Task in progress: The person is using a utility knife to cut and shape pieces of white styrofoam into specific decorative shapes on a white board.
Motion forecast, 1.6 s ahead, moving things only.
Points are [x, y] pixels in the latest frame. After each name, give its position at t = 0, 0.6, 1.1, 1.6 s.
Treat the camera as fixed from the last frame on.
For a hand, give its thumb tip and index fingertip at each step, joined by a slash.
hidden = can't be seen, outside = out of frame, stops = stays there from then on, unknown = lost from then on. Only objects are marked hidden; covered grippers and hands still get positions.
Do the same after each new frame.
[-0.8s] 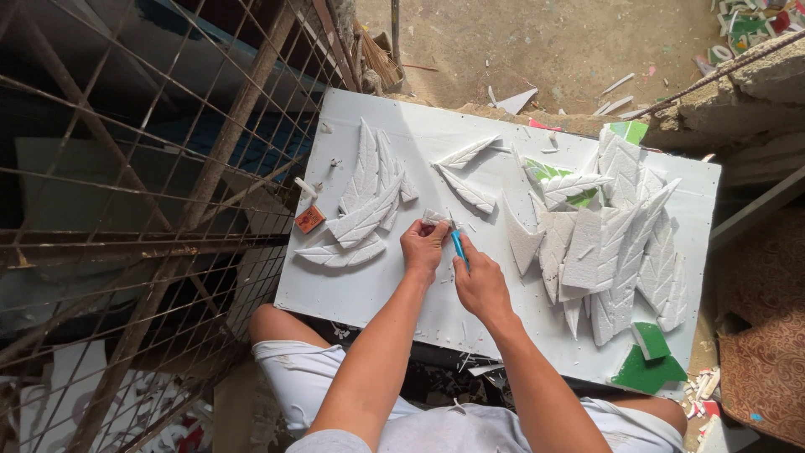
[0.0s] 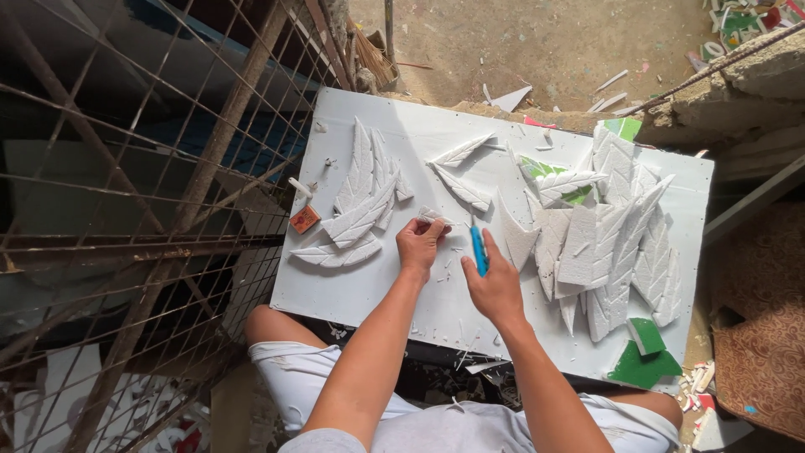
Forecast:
blue utility knife: [478, 247] [456, 252] [463, 253] [475, 219]
right hand: [465, 261]/[484, 233] [455, 263]/[458, 242] [462, 264]/[468, 244] [462, 229]/[477, 205]

